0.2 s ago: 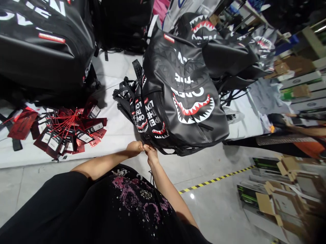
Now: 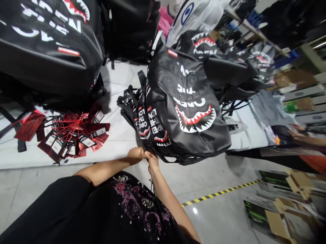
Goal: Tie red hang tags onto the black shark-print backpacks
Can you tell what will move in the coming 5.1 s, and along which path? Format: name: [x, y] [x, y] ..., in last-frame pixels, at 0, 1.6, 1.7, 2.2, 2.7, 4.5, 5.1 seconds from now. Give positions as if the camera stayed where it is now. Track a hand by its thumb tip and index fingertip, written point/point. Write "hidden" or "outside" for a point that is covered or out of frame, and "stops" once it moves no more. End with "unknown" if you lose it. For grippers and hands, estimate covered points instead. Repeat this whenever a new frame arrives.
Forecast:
red and black hang tag set: hidden [145, 156] [146, 158] [146, 157] [146, 155] [134, 159] hidden
left hand: [146, 155]/[143, 155] [145, 152]/[144, 155] [145, 152]/[145, 156] [144, 153]/[144, 155] [144, 154]/[144, 154] [67, 122]/[70, 124] [68, 120]/[69, 124]
right hand: [145, 152]/[145, 153] [147, 150]/[147, 149] [147, 150]/[148, 151] [146, 151]/[148, 151] [145, 152]/[148, 151] [136, 155]/[138, 154] [76, 127]/[74, 120]

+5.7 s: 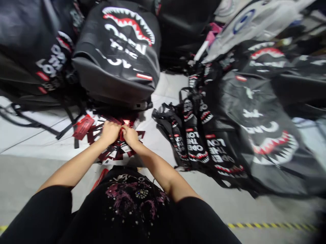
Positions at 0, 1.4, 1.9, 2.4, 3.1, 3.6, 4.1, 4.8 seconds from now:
red and black hang tag set: [121, 134] [197, 173] [197, 175] [190, 179] [204, 181] [202, 179] [199, 180] [200, 176]
left hand: [117, 128]/[116, 130] [197, 161]/[196, 162] [206, 171]/[204, 173] [203, 173]/[207, 165] [207, 178]/[208, 179] [204, 176]/[204, 177] [204, 176]/[200, 176] [204, 176]/[199, 175]
right hand: [122, 130]/[120, 127] [211, 178]/[210, 171] [212, 178]/[206, 172] [215, 184]/[210, 182] [218, 183]/[211, 181] [215, 176]/[209, 176] [210, 175]/[206, 176] [204, 174]/[203, 174]

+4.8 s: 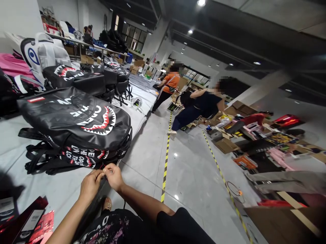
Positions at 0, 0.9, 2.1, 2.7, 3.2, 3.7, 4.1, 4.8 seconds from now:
red and black hang tag set: [103, 176] [103, 179] [105, 176] [104, 176] [102, 177] [101, 180] [97, 183] hidden
left hand: [103, 173]/[104, 174] [104, 175]/[102, 179] [103, 176]/[104, 176] [104, 176]/[104, 175] [101, 178]/[101, 178] [98, 180]/[100, 180] [87, 181]/[87, 176] outside
right hand: [104, 170]/[103, 172] [106, 172]/[104, 173] [105, 171]/[105, 173] [103, 173]/[106, 172] [102, 174]/[105, 173] [100, 176]/[104, 174] [100, 175]/[104, 170] outside

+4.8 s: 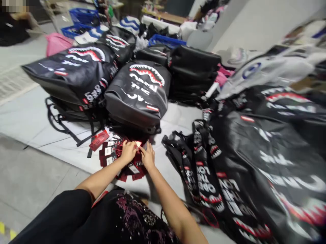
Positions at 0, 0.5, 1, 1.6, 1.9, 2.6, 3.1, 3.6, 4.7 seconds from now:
red and black hang tag set: hidden hidden [152, 151] [161, 158] [158, 161] [157, 170] [201, 219] outside outside
left hand: [137, 150]/[137, 148] [137, 151]/[137, 147] [142, 153]/[144, 147] [146, 155]/[147, 149] [150, 155]/[150, 149] [149, 149]/[144, 138] [203, 215]/[205, 218] outside outside
right hand: [144, 154]/[141, 150] [142, 151]/[140, 149] [158, 159]/[153, 157] [161, 163]/[157, 163] [164, 165]/[160, 165] [173, 177]/[171, 177] [211, 227]/[207, 220] outside outside

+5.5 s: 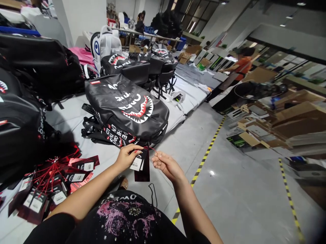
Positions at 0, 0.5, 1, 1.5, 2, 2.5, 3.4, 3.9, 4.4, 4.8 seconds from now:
red and black hang tag set: [141, 164] [140, 160] [141, 150] [137, 157] [120, 161] [108, 163] [106, 161] [106, 161] [120, 181] [127, 222]
left hand: [141, 151]/[143, 149] [138, 149]/[141, 147] [144, 154]/[149, 152] [137, 148]/[138, 149] [116, 145]/[116, 145] [92, 154]/[92, 155] [88, 158]/[90, 158] [91, 163]/[92, 160] [109, 181]/[109, 179] [111, 223]/[112, 223]
right hand: [157, 155]/[155, 155] [157, 156]/[156, 156] [149, 152]/[150, 154] [150, 148]/[150, 152] [126, 157]/[126, 158] [112, 162]/[111, 160] [110, 159]/[109, 159] [107, 166]/[106, 160] [128, 186]/[123, 184] [132, 205]/[130, 206]

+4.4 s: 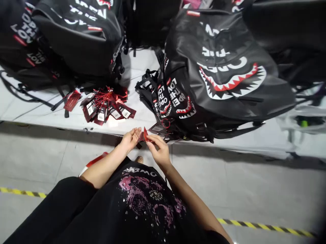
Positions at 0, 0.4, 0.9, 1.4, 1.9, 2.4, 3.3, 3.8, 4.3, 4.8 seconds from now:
red and black hang tag set: [143, 136] [129, 163] [103, 195] [66, 240] [92, 235] outside hidden hidden [88, 214] outside
shiny red tag card: hidden hidden hidden hidden hidden hidden hidden hidden [128, 158] [139, 142]
left hand: [134, 130]/[136, 128] [119, 153]/[120, 153] [73, 188]/[76, 183] outside/[52, 192] outside/[53, 224] outside/[76, 236] unknown
right hand: [148, 142]/[145, 137] [141, 156]/[139, 156] [118, 166]/[118, 163] [35, 205]/[52, 188] [91, 194]/[98, 175] [102, 212]/[103, 201] unknown

